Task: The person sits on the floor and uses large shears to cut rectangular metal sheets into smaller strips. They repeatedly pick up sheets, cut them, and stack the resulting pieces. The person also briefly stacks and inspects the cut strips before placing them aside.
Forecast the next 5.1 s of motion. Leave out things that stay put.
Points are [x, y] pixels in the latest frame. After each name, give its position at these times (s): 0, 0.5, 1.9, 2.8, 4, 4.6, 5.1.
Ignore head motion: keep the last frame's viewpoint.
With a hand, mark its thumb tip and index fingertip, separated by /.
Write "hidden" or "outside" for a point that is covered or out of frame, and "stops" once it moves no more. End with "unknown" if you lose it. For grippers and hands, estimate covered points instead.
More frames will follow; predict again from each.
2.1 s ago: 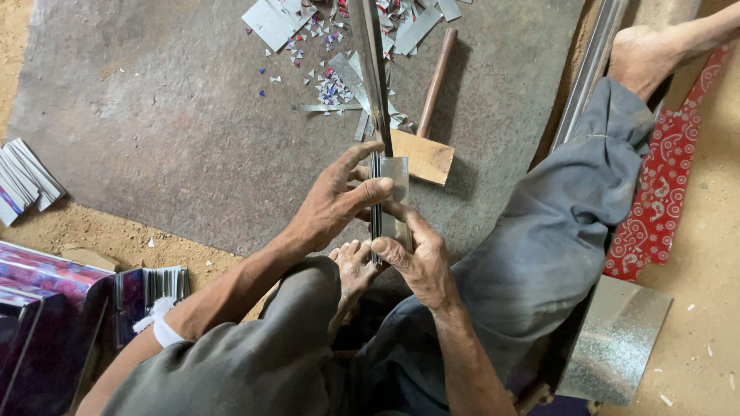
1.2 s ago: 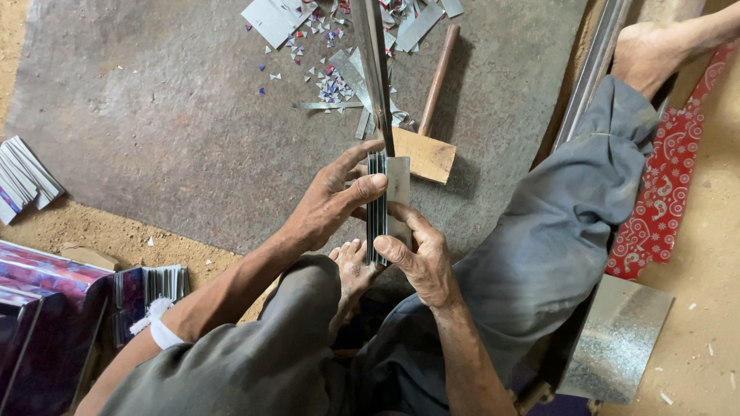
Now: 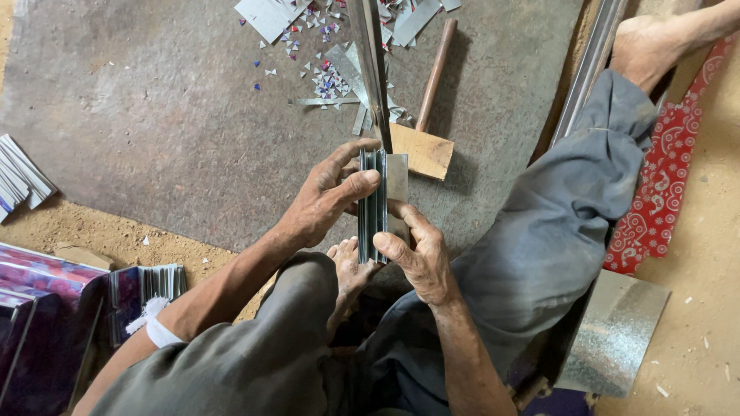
stack of small metal strips: [379, 206] [380, 206] [381, 208] [380, 209] [316, 186] [172, 184] [92, 239]
left hand: [372, 176]/[377, 145] [372, 176]/[377, 146] [374, 177]/[379, 147] [368, 175]/[375, 148] [292, 160]/[296, 138] [166, 160]/[147, 141] [359, 275]/[372, 243]
right hand: [381, 237]/[379, 203] [389, 234]/[387, 194] [373, 244]/[374, 207] [388, 238]/[385, 191] [329, 236]/[327, 183] [381, 237]/[376, 209] [395, 276]/[405, 249]

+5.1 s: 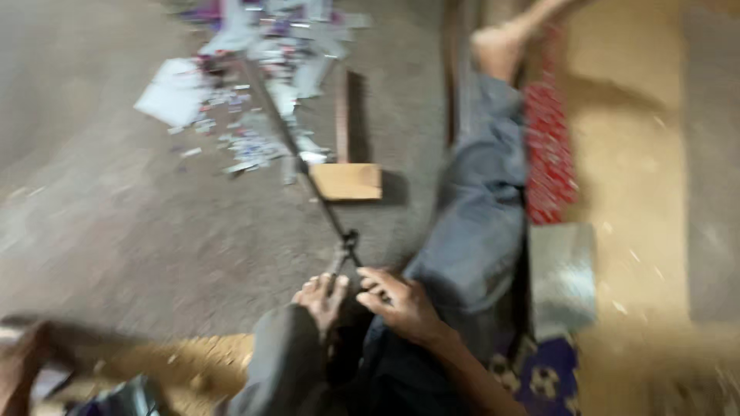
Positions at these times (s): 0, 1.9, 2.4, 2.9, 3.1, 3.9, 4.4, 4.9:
large metal shears: [303, 169] hidden hidden hidden [323, 218] [283, 170] [384, 137] [640, 318]
rectangular silver metal sheet: [562, 277] outside outside outside hidden hidden hidden hidden
right hand: [364, 296]/[365, 269] outside outside outside outside [300, 232]/[309, 215] [385, 210]/[382, 208] [587, 322]/[606, 314]

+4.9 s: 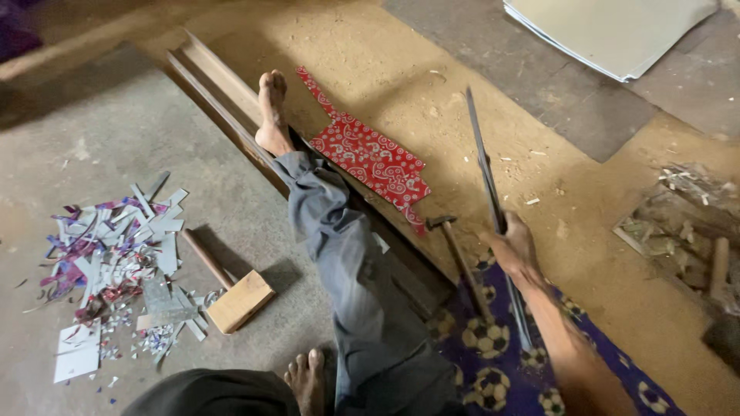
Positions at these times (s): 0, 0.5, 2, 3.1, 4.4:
large metal shears: [494, 202] [528, 301] stops
left hand: [325, 352]/[319, 337] [320, 356]/[316, 342] [352, 327]/[351, 318] [419, 319]/[412, 298] [336, 358]/[313, 336]
right hand: [483, 234]/[491, 216] [535, 297]/[544, 289] [372, 241]/[371, 238] [645, 354]/[652, 353] [387, 184]/[410, 174]

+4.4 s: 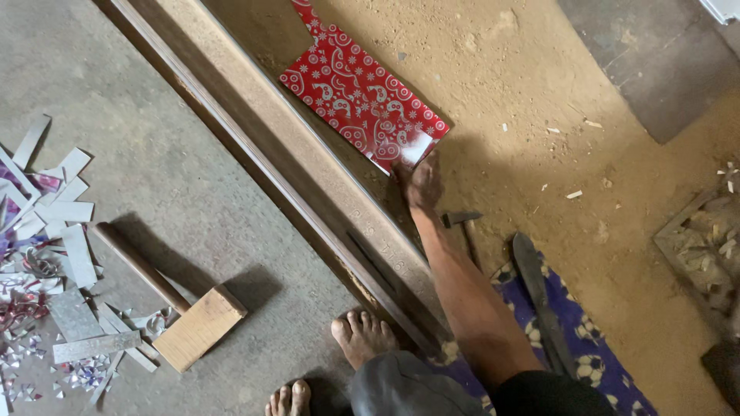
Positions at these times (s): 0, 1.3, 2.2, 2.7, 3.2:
red paisley patterned sheet: [358, 98] [374, 133] [370, 164] [396, 181] [377, 149]
wooden mallet: [193, 324] [139, 303] [576, 180] stops
left hand: [314, 365]/[286, 343] [220, 307]/[176, 253] [285, 182]/[251, 161] [299, 184]/[275, 161] [260, 267]/[249, 227]
right hand: [390, 153]/[424, 140] [408, 194]/[408, 187] [420, 243]/[425, 240] [431, 256]/[435, 250] [401, 218]/[419, 230]

